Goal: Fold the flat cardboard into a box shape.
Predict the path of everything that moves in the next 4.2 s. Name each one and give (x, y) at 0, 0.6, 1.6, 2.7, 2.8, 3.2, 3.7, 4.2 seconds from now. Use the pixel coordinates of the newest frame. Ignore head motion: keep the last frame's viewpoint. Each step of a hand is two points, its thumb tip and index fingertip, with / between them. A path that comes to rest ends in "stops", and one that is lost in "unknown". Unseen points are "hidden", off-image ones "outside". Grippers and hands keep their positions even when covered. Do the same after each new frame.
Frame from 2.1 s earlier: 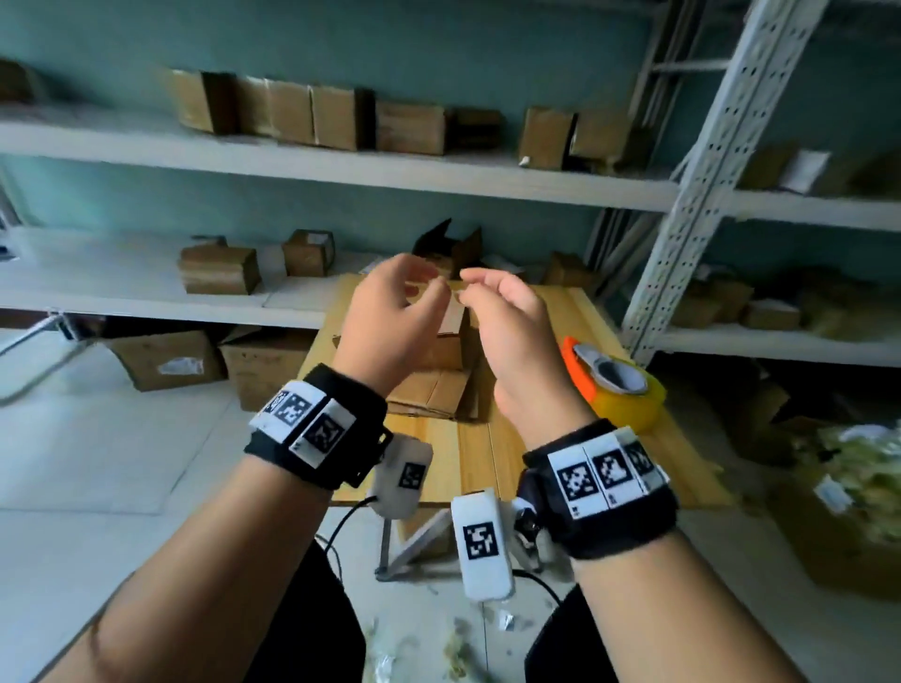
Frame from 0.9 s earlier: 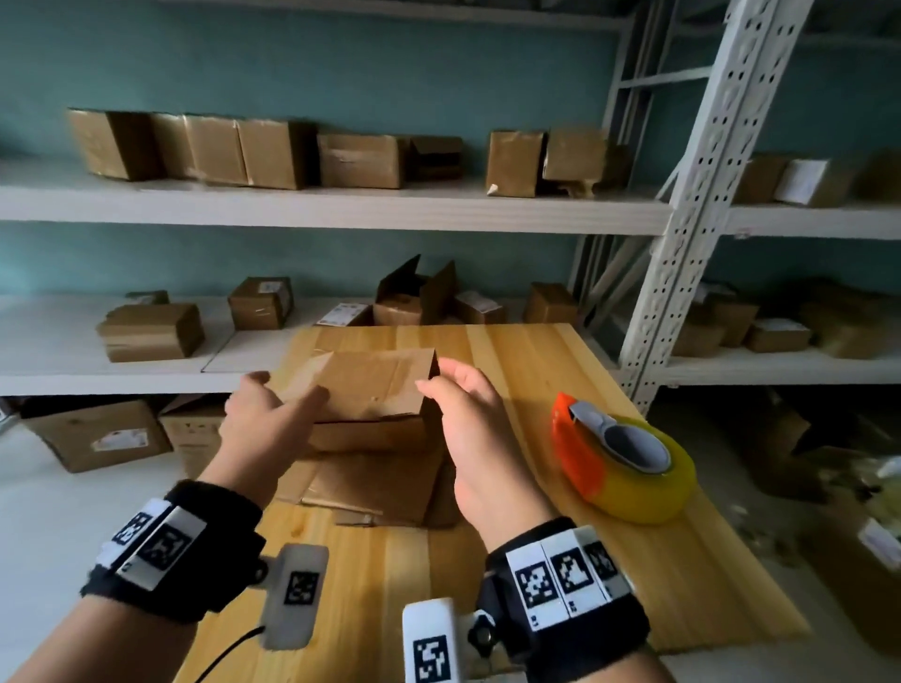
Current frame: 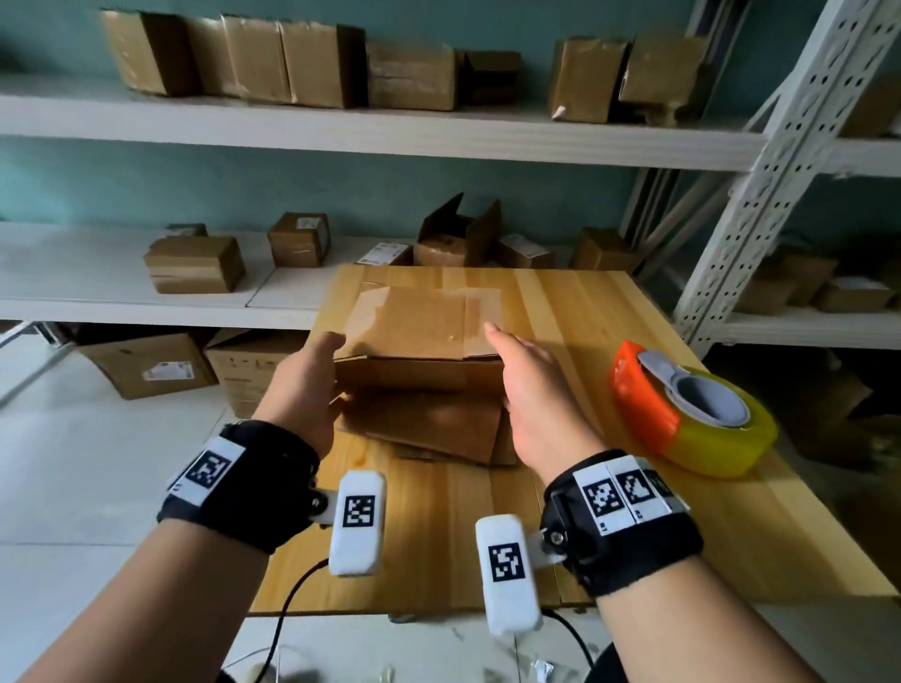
brown cardboard box: (420, 331) (446, 328) (418, 335) (459, 340) (465, 340) (487, 350) (491, 344) (494, 346)
left hand: (346, 330)/(350, 344) (379, 338)/(362, 328) (423, 318)/(426, 328) (430, 355)/(413, 310) (434, 355)/(416, 312) (458, 375)/(443, 329) (456, 371)/(450, 325) (457, 379)/(444, 318)
right hand: (486, 319)/(494, 328) (497, 335)/(533, 307) (497, 367)/(470, 323) (501, 353)/(538, 328) (507, 357)/(542, 333) (518, 368)/(581, 312) (509, 364)/(577, 314) (512, 371)/(573, 321)

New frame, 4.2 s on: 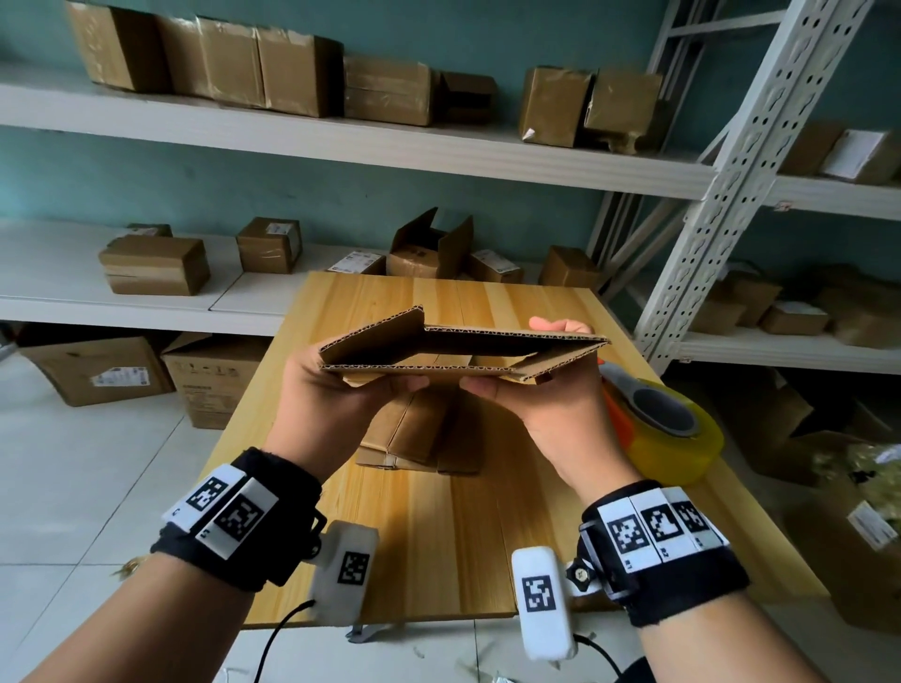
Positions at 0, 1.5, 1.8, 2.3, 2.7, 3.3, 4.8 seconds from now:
brown cardboard box: (458, 352) (454, 350) (449, 351) (447, 359) (427, 358) (448, 358) (465, 373)
left hand: (418, 383)/(407, 322) (335, 298)/(395, 304) (341, 287)/(405, 295) (386, 319)/(404, 334) (363, 262)/(403, 289) (410, 324)/(418, 312) (410, 308)/(426, 317)
right hand: (473, 376)/(535, 330) (585, 359)/(537, 328) (696, 319)/(546, 290) (549, 312)/(515, 290) (501, 360)/(509, 322) (491, 344)/(478, 328) unknown

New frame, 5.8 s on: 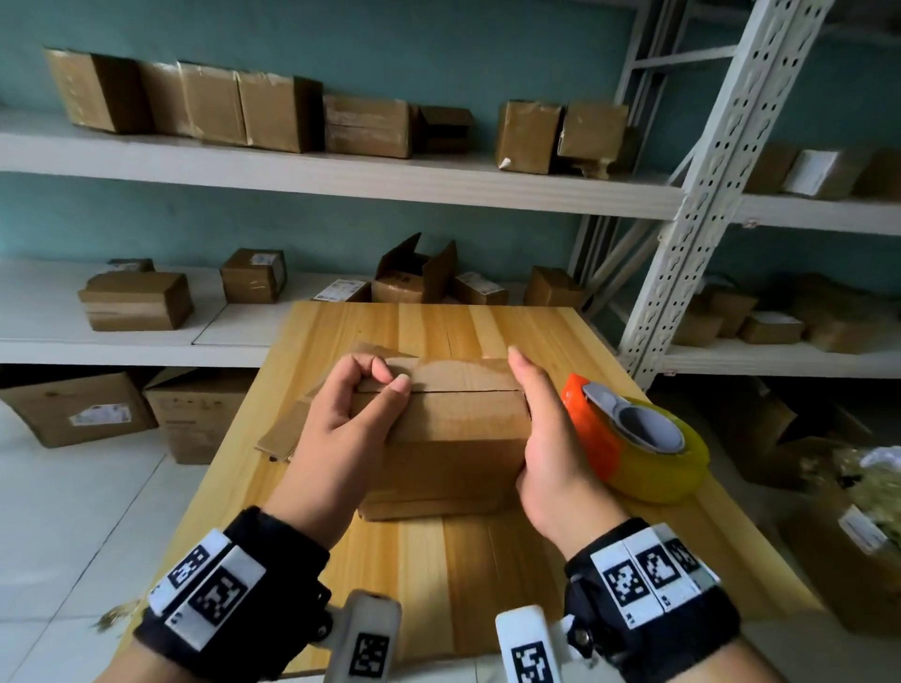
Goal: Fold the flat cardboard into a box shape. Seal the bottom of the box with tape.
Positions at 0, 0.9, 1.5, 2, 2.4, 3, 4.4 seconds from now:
brown cardboard box: (450, 430) (452, 480) (463, 484) (460, 473) (462, 469) (464, 464) (474, 369)
orange tape dispenser with tape roll: (638, 439) (638, 439) (638, 439) (638, 439) (638, 439) (623, 430) (647, 393)
left hand: (402, 372)/(396, 383) (403, 382)/(422, 380) (435, 417)/(380, 368) (425, 392)/(391, 378) (423, 384)/(390, 362) (419, 384)/(395, 377) (483, 432)/(486, 466)
right hand: (504, 349)/(479, 358) (488, 393)/(479, 398) (465, 416)/(492, 397) (477, 406)/(489, 392) (505, 381)/(517, 374) (600, 440)/(605, 410) (667, 368)/(652, 379)

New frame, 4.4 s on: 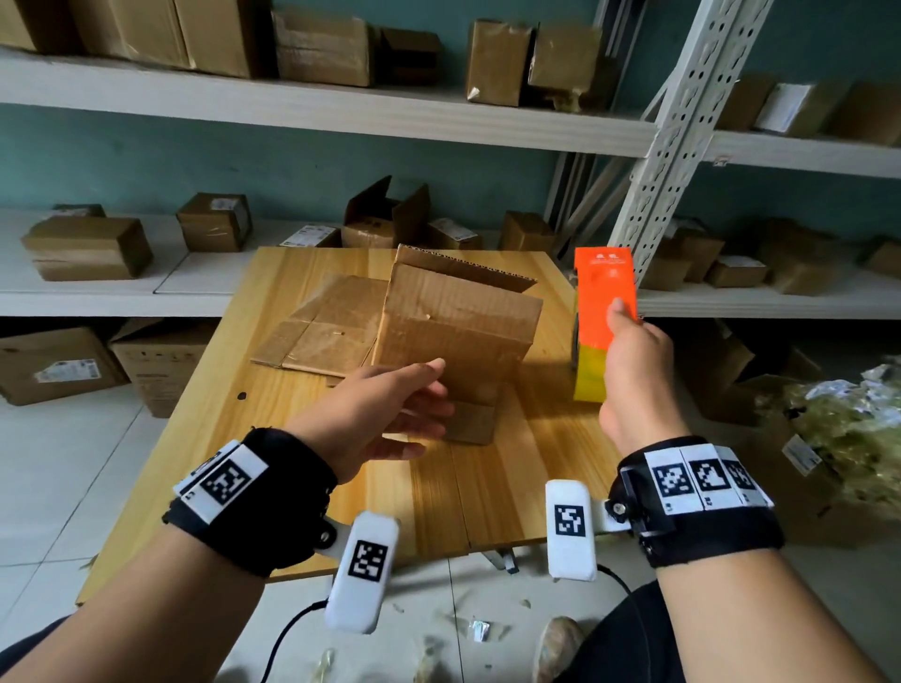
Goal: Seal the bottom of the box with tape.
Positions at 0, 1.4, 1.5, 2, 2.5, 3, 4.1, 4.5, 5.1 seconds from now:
orange tape dispenser with tape roll: (602, 321) (492, 351) (489, 352) (487, 359) (470, 370) (464, 379) (463, 401) (470, 407) (496, 425)
strip of clear tape: hidden hidden hidden hidden hidden hidden hidden (382, 371) (362, 375)
left hand: (443, 359)/(447, 393) (421, 311)/(464, 339) (423, 322)/(455, 343) (423, 345)/(441, 355) (401, 349)/(418, 362) (389, 344)/(402, 359) (399, 359)/(411, 365) (359, 342)/(367, 349) (300, 331)/(308, 340)
right hand: (622, 296)/(610, 310) (515, 340)/(507, 352) (507, 343)/(507, 356) (505, 350)/(504, 356) (483, 367)/(483, 373) (476, 371)/(490, 395) (480, 400)/(481, 403) (477, 408)/(501, 429) (504, 430)/(508, 428)

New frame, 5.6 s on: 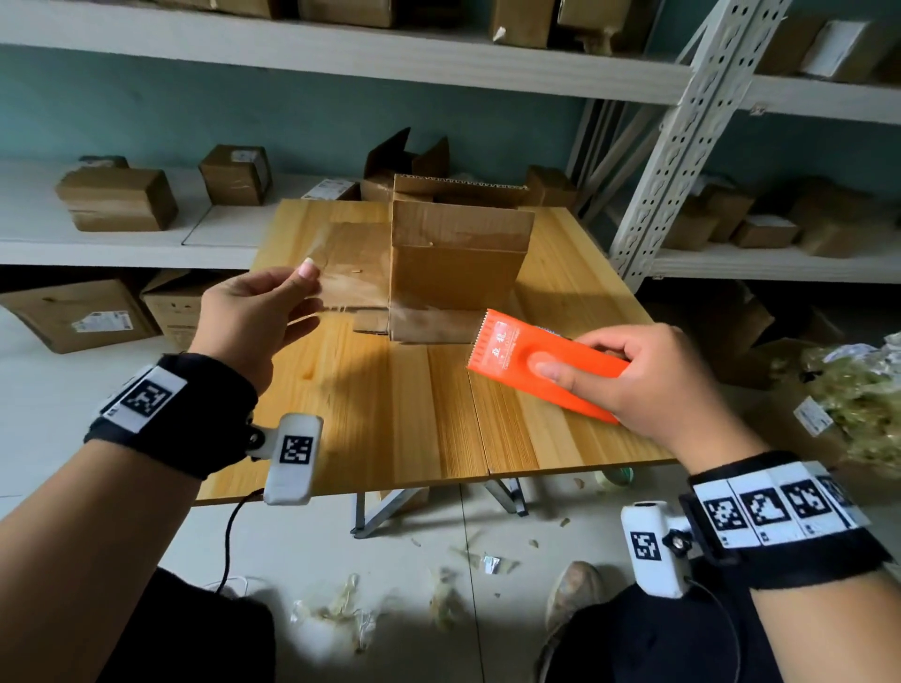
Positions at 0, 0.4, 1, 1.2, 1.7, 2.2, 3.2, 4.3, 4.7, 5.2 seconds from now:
brown cardboard box: (456, 259) (456, 259) (456, 259) (456, 259) (456, 259) (456, 259) (456, 259) (441, 276) (453, 283) (459, 287)
orange tape dispenser with tape roll: (545, 366) (552, 357) (563, 342) (549, 344) (569, 331) (637, 326) stops
strip of clear tape: (397, 310) (405, 299) (468, 314) (485, 351) (469, 337) (453, 337) (486, 84) (435, 167) (449, 181) (442, 183)
left hand: (310, 263)/(317, 275) (315, 254)/(321, 266) (421, 319)/(418, 316) (483, 377)/(480, 374) (463, 308)/(458, 331) (408, 263)/(418, 288) (367, 104)/(372, 62) (411, 232)/(354, 115) (427, 244)/(370, 127) (438, 249)/(362, 136)
right hand: (547, 368)/(559, 371) (557, 361)/(566, 361) (551, 345)/(592, 366) (538, 347)/(573, 364) (545, 310)/(601, 293) (493, 299)/(441, 329) (598, 105)/(602, 109) (512, 201)/(513, 196) (518, 214)/(524, 212) (513, 219)/(528, 204)

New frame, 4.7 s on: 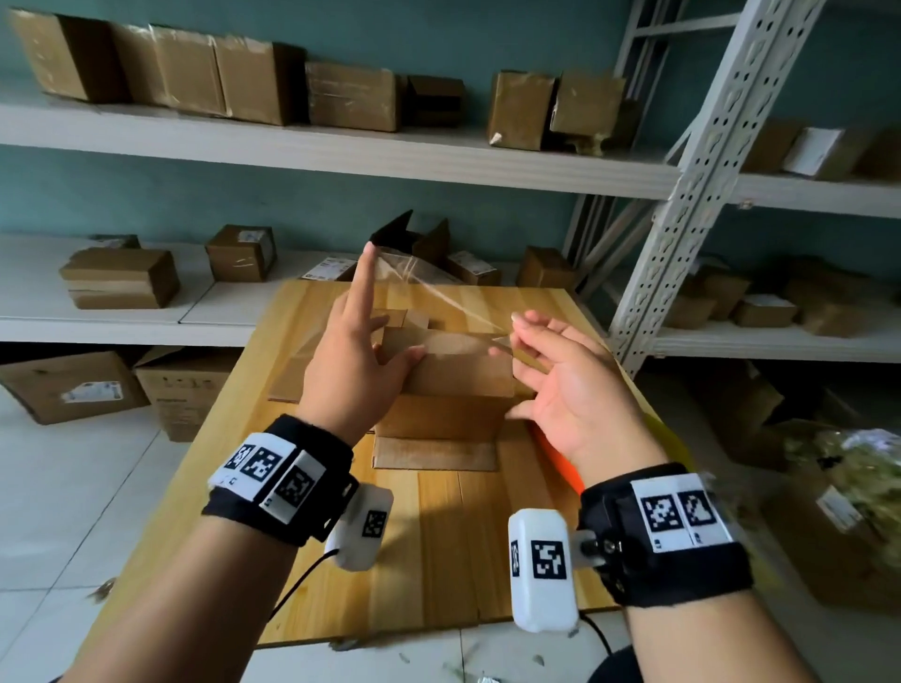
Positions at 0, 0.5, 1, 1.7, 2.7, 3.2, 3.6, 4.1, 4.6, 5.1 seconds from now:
brown cardboard box: (445, 390) (452, 394) (442, 436) (443, 456) (435, 460) (436, 461) (437, 465) (436, 468) (420, 469) (416, 472)
strip of clear tape: (442, 290) (435, 292) (430, 299) (420, 348) (414, 393) (415, 397) (422, 399) (419, 402) (407, 404) (411, 403)
left hand: (419, 348)/(363, 240) (430, 355)/(354, 247) (443, 384)/(353, 245) (430, 412)/(361, 317) (332, 380)/(329, 389) (340, 388)/(331, 402) (359, 404)/(346, 423) (362, 415)/(362, 428) (350, 412)/(350, 437) (337, 377)/(358, 381)
right hand: (512, 325)/(518, 321) (507, 329)/(523, 311) (511, 349)/(516, 342) (483, 354)/(526, 336) (473, 361)/(509, 338) (479, 364)/(504, 349) (480, 359)/(514, 346) (482, 350)/(514, 346) (488, 366)/(501, 383) (503, 369)/(496, 371)

